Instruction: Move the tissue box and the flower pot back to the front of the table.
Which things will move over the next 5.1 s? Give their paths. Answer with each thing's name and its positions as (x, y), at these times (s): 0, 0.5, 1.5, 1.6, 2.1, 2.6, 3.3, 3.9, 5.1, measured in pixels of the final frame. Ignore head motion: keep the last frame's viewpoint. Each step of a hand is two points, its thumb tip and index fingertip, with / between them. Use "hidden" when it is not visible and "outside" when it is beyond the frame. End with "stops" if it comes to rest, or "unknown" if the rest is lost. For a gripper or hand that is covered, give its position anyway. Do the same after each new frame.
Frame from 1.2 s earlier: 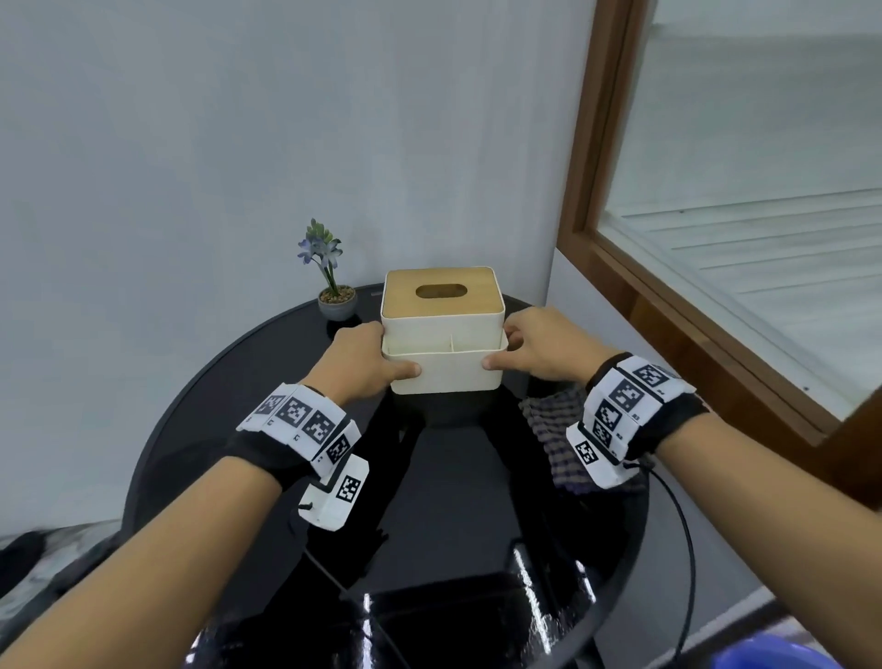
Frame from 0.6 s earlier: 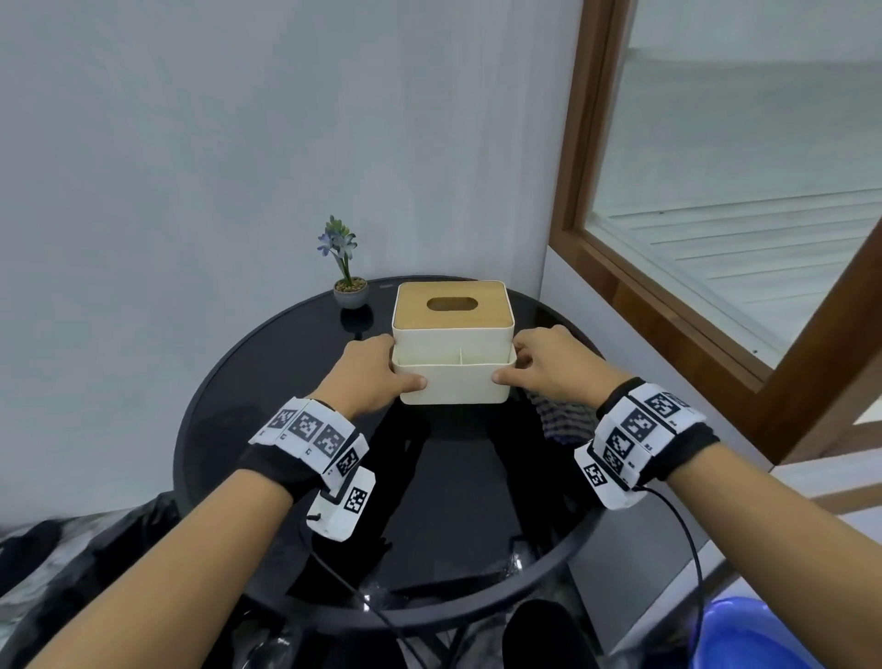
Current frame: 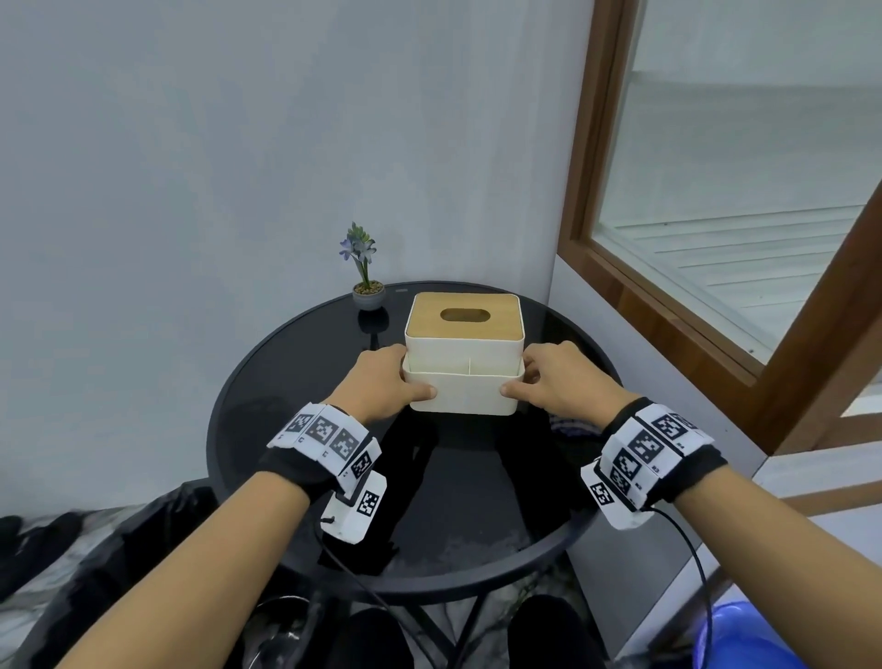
white tissue box with wooden lid: (464, 352) (464, 352) (464, 353) (464, 353) (468, 351) (463, 336) (462, 329) stops
left hand: (435, 388)/(421, 362) (435, 389)/(424, 362) (440, 386)/(418, 342) (441, 386)/(418, 342) (441, 383)/(417, 342) (444, 369)/(416, 333) (443, 365)/(416, 329) (411, 325)/(380, 306) (375, 306)/(347, 288)
right hand: (502, 387)/(511, 365) (502, 394)/(514, 371) (492, 392)/(511, 345) (492, 393)/(511, 344) (501, 386)/(515, 342) (500, 364)/(508, 325) (498, 355)/(505, 318) (470, 323)/(485, 277) (405, 307)/(419, 283)

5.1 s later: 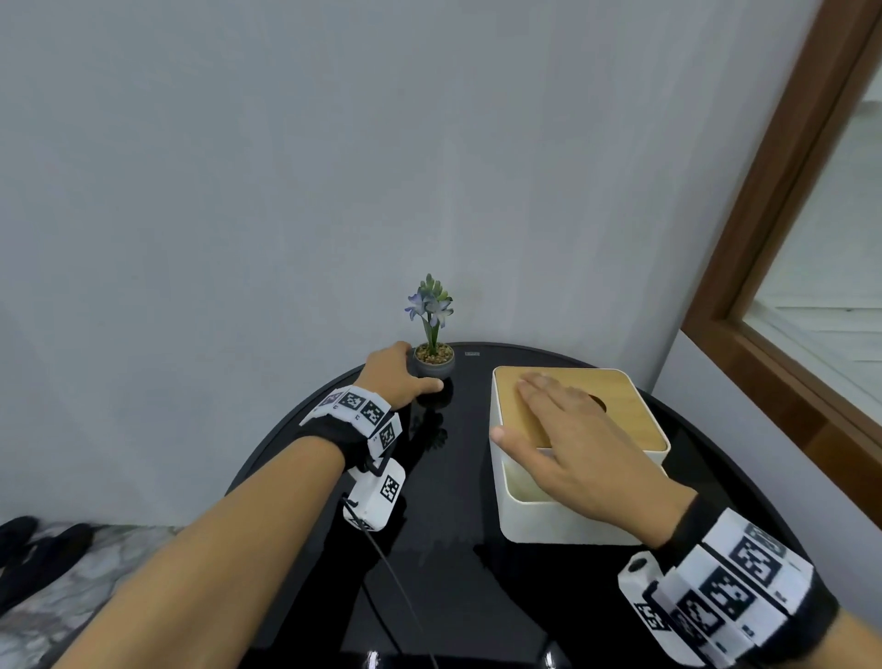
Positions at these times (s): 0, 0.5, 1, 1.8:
small gray pot with blue flowers: (433, 352) (434, 351) (433, 357) (441, 440)
left hand: (442, 383)/(408, 350) (448, 374)/(421, 358) (449, 380)/(423, 358) (455, 476)/(432, 431)

